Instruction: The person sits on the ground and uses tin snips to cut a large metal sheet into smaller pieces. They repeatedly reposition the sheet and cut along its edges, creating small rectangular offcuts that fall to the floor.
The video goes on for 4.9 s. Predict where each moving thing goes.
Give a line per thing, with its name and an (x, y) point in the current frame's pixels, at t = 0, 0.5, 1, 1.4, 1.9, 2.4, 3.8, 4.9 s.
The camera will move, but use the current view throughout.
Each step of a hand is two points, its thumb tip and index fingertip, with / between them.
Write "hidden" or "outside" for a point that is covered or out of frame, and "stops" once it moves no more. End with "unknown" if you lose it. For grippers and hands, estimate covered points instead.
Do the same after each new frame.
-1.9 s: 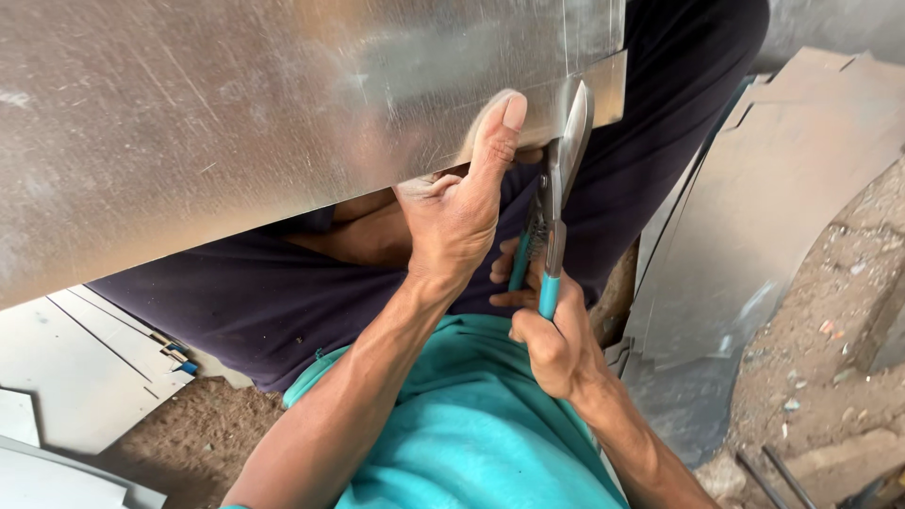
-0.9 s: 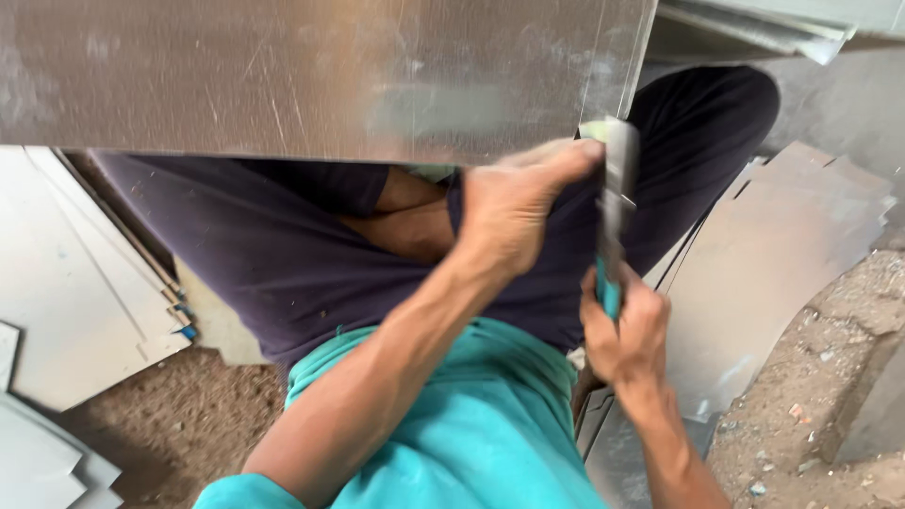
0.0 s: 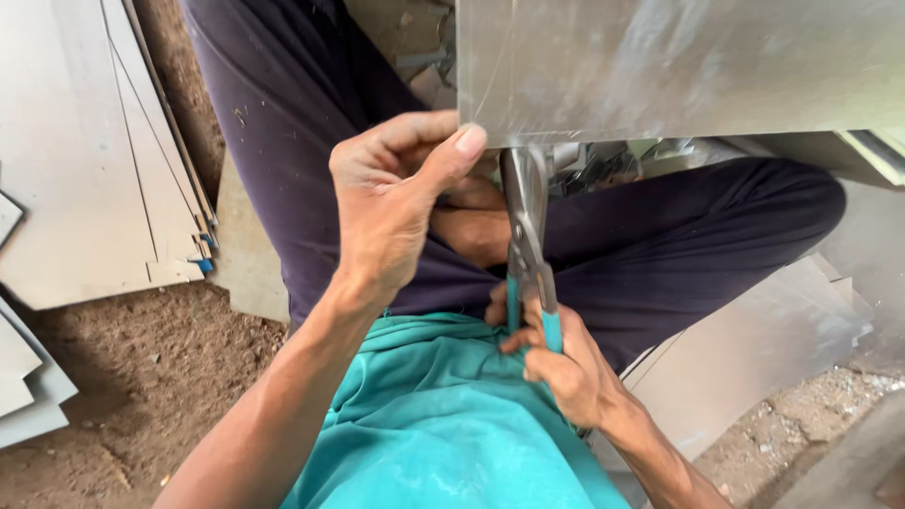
tin snips with teal handles: (526, 243) (539, 213) (546, 210) (653, 304) (656, 289) (682, 273) (577, 233) (680, 306)
shiny scratched metal sheet: hidden hidden (630, 39) (825, 73) outside outside hidden outside
left hand: (470, 140)/(471, 122) (480, 137)/(485, 128) outside/(482, 49) (633, 208)/(626, 197) (668, 226)/(662, 208) (749, 164)/(717, 169) (514, 159)/(521, 145) (703, 218)/(689, 202)
right hand: (536, 365)/(499, 301) (535, 329)/(504, 289) (552, 318)/(528, 301) (602, 387)/(589, 332) (625, 378)/(608, 333) (692, 346)/(692, 341) (579, 344)/(549, 296) (633, 388)/(618, 324)

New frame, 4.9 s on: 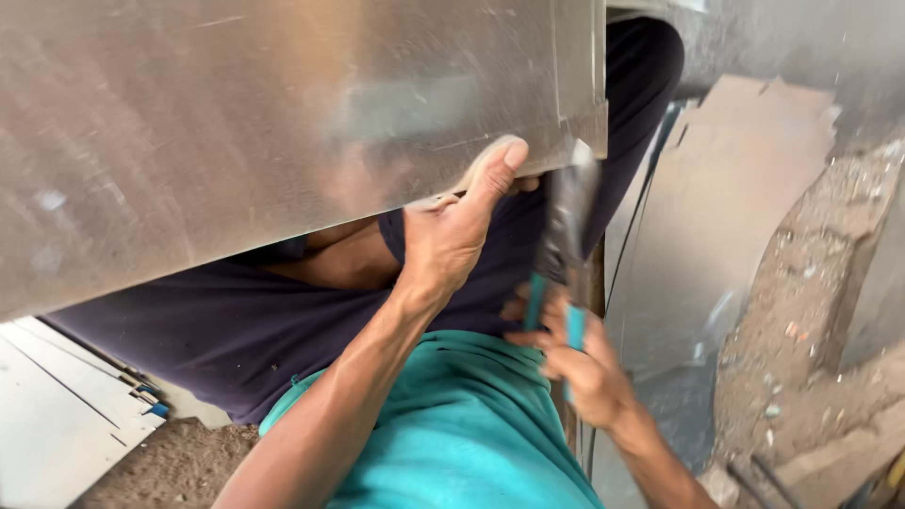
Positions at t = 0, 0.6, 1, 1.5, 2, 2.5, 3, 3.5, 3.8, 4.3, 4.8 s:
tin snips with teal handles: (564, 240) (550, 210) (560, 209) (552, 241) (534, 232) (514, 248) (455, 282) (527, 342) (505, 321) (528, 269) (508, 273)
shiny scratched metal sheet: (290, 120) (360, 74) (347, 84) outside hidden hidden hidden hidden hidden hidden hidden
left hand: (512, 159)/(506, 141) (519, 153)/(516, 131) (525, 142)/(519, 122) (530, 198)/(513, 156) outside (130, 81)/outside (396, 298)/(443, 334) (491, 364)/(493, 409) (470, 338)/(499, 358) (74, 168)/(218, 142) unknown
right hand: (550, 350)/(521, 286) (532, 322)/(508, 269) (536, 293)/(529, 284) (548, 319)/(541, 310) (557, 307)/(547, 298) (536, 311)/(527, 300) (508, 409)/(504, 378) (555, 318)/(533, 283) (535, 367)/(493, 311) (516, 355)/(498, 344) (505, 364)/(490, 355)

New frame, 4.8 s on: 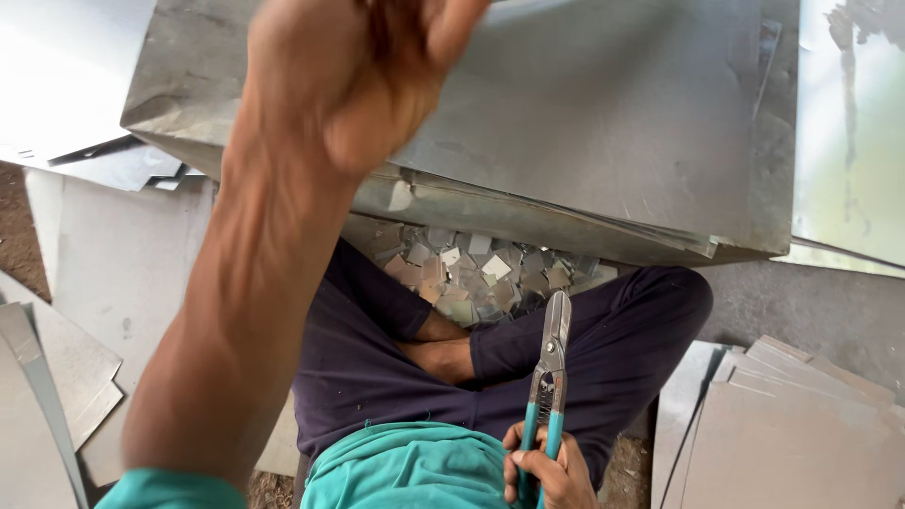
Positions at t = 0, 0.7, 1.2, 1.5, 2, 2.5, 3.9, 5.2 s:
tin snips with teal handles: (550, 375) (541, 320) (503, 305) (511, 302) (520, 309) (566, 319) (613, 341) (543, 369)
dull grey metal sheet: (533, 120) (508, 138) (478, 153) (476, 159) (472, 153) (435, 186) (394, 191) (444, 191)
right hand: (521, 451)/(509, 443) (533, 411)/(513, 377) (507, 380)/(490, 340) (515, 372)/(500, 353) (537, 377)/(525, 371) (536, 398)/(528, 358) (579, 412)/(572, 397) (541, 431)/(530, 429)

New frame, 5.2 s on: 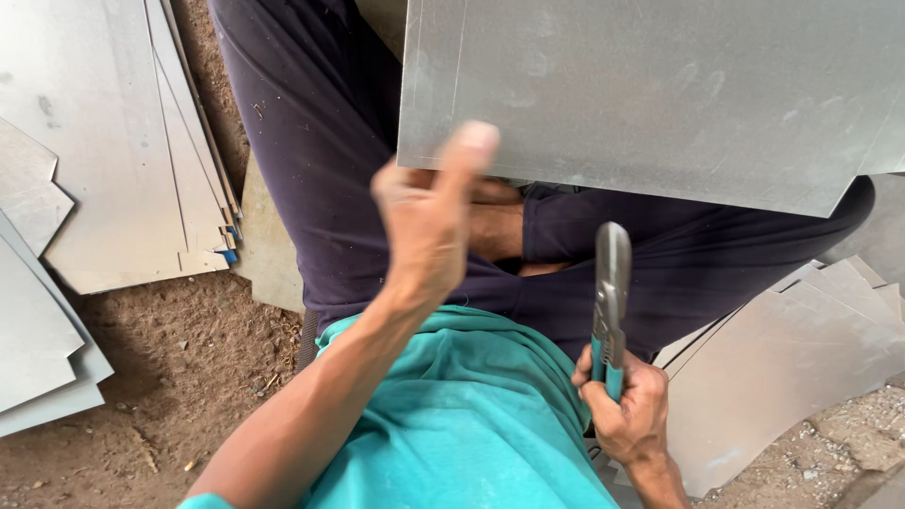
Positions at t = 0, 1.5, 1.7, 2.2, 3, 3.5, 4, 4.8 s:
tin snips with teal handles: (609, 311) (562, 249) (608, 303) (674, 304) (671, 290) (643, 305) (556, 264) (560, 229)
dull grey metal sheet: (651, 92) (693, 118) (596, 110) (566, 111) (528, 87) (471, 67) (677, 44) (630, 68)
left hand: (477, 132)/(482, 135) (546, 25)/(524, 99) (540, 132)/(541, 173) (702, 223)/(693, 215) (727, 179)/(715, 192) (345, 130)/(347, 127) (478, 152)/(487, 147) (485, 50)/(479, 106)
right hand: (597, 379)/(582, 372) (558, 348)/(548, 345) (611, 381)/(599, 347) (629, 386)/(616, 328) (657, 368)/(652, 358) (609, 372)/(597, 364) (557, 375)/(524, 322) (560, 321)/(548, 320)

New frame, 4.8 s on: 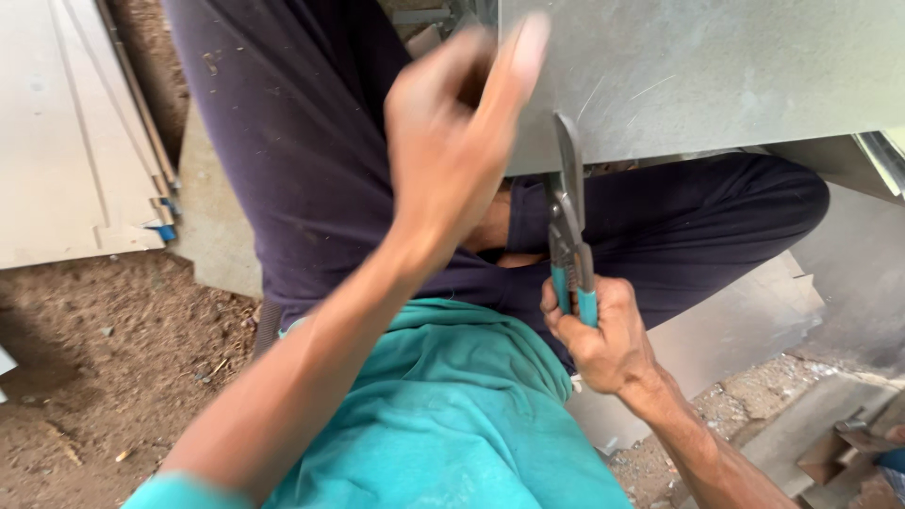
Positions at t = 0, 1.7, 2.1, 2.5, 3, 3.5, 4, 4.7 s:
tin snips with teal handles: (570, 223) (658, 271) (613, 278) (572, 254) (557, 226) (581, 236) (661, 285) (655, 303)
dull grey metal sheet: (707, 73) (376, 18) (402, 32) (703, 72) (711, 90) (719, 100) (426, 45) (417, 9)
left hand: (543, 35)/(523, 97) (703, 163)/(680, 155) (305, 18)/(332, 20) (521, 145)/(522, 140) (522, 155)/(520, 153) outside/(557, 67) (728, 206)/(717, 196) (720, 204)/(685, 179)
right hand: (565, 317)/(553, 315) (643, 347)/(634, 335) (591, 349)/(585, 346) (564, 372)/(532, 316) (548, 343)/(514, 288) (579, 332)/(558, 317) (610, 365)/(597, 310) (664, 366)/(672, 355)

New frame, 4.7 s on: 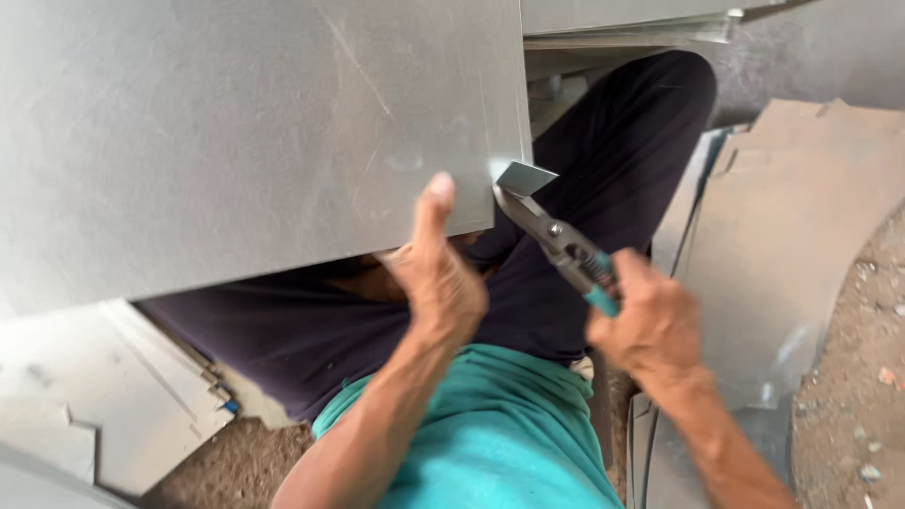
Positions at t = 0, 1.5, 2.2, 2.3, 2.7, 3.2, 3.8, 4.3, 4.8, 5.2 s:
tin snips with teal handles: (559, 243) (465, 238) (505, 243) (499, 246) (450, 271) (379, 256) (413, 240) (553, 237) (532, 232) (542, 217)
dull grey metal sheet: (262, 134) (815, 190) (756, 212) stops
dull grey metal sheet: (622, 14) (622, 14) outside outside (361, 8) (299, 80) (297, 99) (260, 148) (291, 161) (266, 149)
left hand: (458, 166)/(445, 153) (745, 390)/(705, 380) outside (274, 87)/outside (254, 232)/(269, 207) (247, 236)/(259, 216) (156, 120)/(215, 180) (458, 169)/(470, 167) (484, 173)/(486, 157) (463, 133)/(458, 134)
right hand: (600, 296)/(606, 279) (510, 314)/(505, 298) (534, 317)/(528, 305) (531, 314)/(525, 302) (494, 353)/(470, 334) (418, 369)/(379, 308) (456, 327)/(430, 318) (542, 351)/(512, 297) (541, 332)/(517, 290) (561, 281)/(560, 275)

